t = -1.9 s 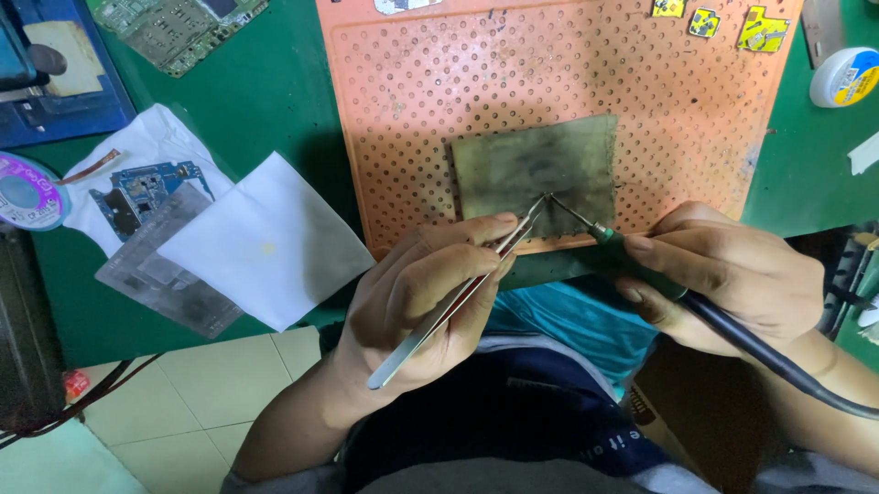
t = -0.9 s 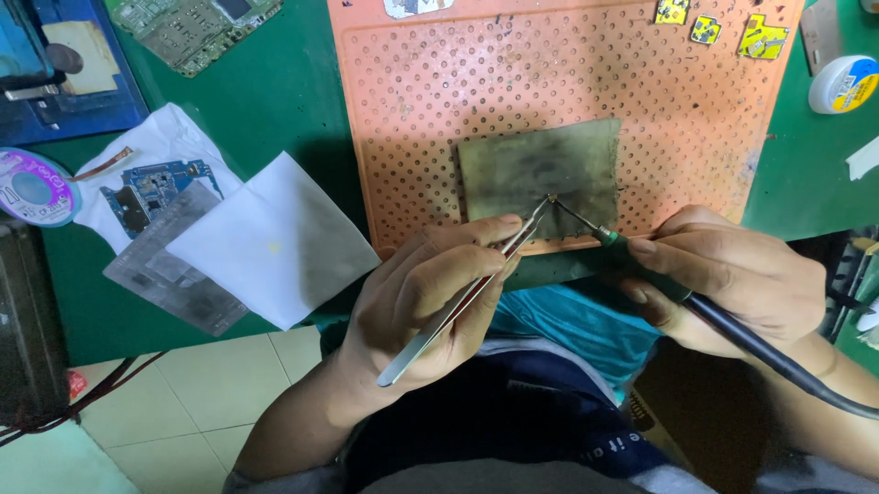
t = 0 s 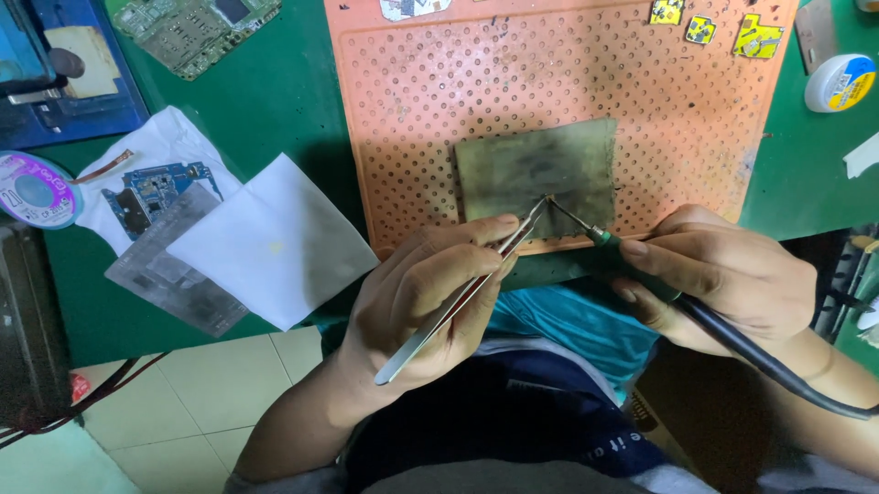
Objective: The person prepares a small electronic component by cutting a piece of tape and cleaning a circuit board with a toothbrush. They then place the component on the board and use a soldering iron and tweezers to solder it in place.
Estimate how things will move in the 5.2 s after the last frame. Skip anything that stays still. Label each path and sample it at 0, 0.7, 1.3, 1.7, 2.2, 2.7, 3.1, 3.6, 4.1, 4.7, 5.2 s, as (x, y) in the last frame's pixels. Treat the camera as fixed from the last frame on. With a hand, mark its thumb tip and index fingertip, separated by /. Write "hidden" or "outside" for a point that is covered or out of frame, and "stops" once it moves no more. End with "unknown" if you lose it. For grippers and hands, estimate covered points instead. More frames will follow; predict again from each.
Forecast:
green-handled soldering iron: (641, 273) (642, 273) (642, 273) (639, 274) (653, 269) (664, 268) (655, 272) (646, 274) (646, 276) (641, 275) (638, 274)
right hand: (614, 284)/(630, 249) (618, 285)/(631, 251) (616, 286)/(630, 249) (612, 283)/(624, 252) (629, 281)/(645, 244) (639, 282)/(659, 245) (632, 285)/(646, 247) (618, 285)/(633, 249) (620, 286)/(633, 252) (616, 288)/(629, 254) (612, 286)/(627, 254)

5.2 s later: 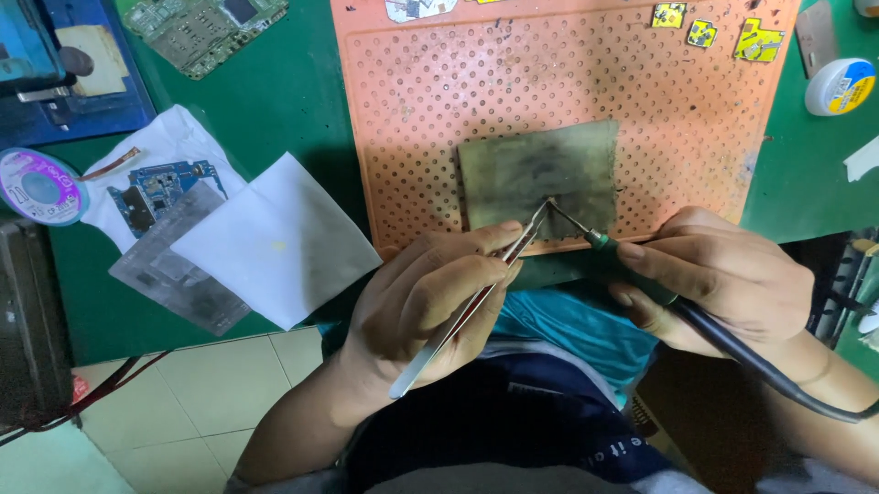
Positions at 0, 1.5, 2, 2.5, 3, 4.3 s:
green-handled soldering iron: (639, 274) (660, 271) (642, 274) (648, 275) (646, 274) (640, 273)
right hand: (613, 286)/(628, 254) (637, 284)/(653, 250) (617, 288)/(630, 254) (621, 283)/(634, 249) (614, 282)/(633, 249) (611, 284)/(627, 249)

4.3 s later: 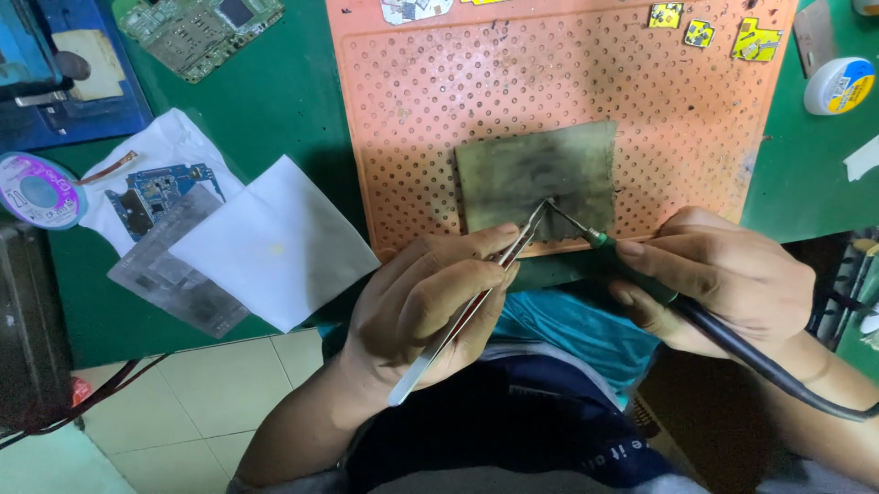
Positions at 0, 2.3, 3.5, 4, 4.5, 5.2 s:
metal tweezers: (468, 303) (451, 435) (492, 401) (490, 385) (482, 383) (479, 355)
purple and white toothbrush: hidden outside hidden hidden (856, 333) (657, 323)
tiny electronic component: (548, 200) (565, 223) (565, 223) (565, 223) (565, 223) (565, 240)
left hand: (518, 273)/(495, 271) (510, 426)/(475, 412) (528, 369)/(500, 388) (530, 360)/(496, 375) (535, 361)/(513, 361) (518, 339)/(505, 336)

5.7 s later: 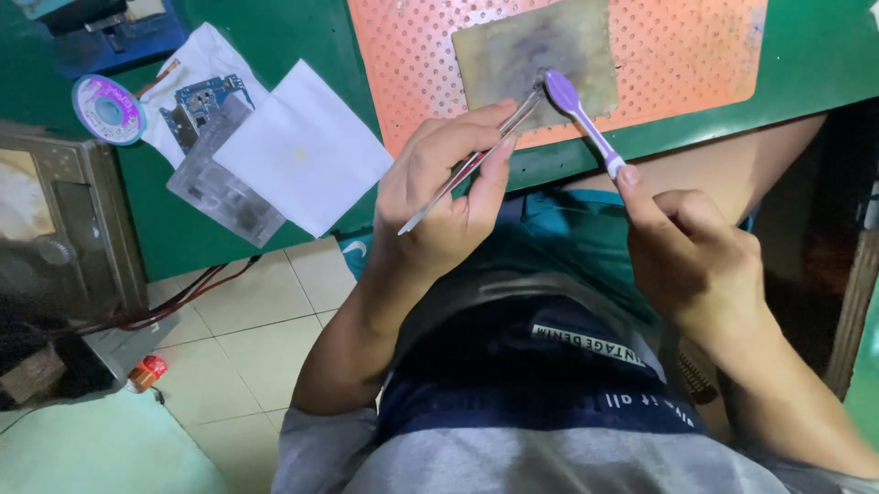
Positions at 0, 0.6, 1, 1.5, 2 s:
metal tweezers: (470, 162) (461, 178) (459, 184) (450, 189) (453, 195)
purple and white toothbrush: (615, 166) (615, 160) (612, 159) (652, 142) (604, 163)
tiny electronic component: (544, 77) (539, 80) (535, 83) (528, 87) hidden
left hand: (506, 144)/(487, 135) (500, 154)/(477, 144) (499, 159)/(477, 150) (495, 162)/(472, 158) (497, 166)/(472, 161)
right hand: (659, 212)/(630, 176) (651, 213)/(627, 172) (650, 219)/(623, 169) (677, 202)/(666, 155) (643, 224)/(614, 164)

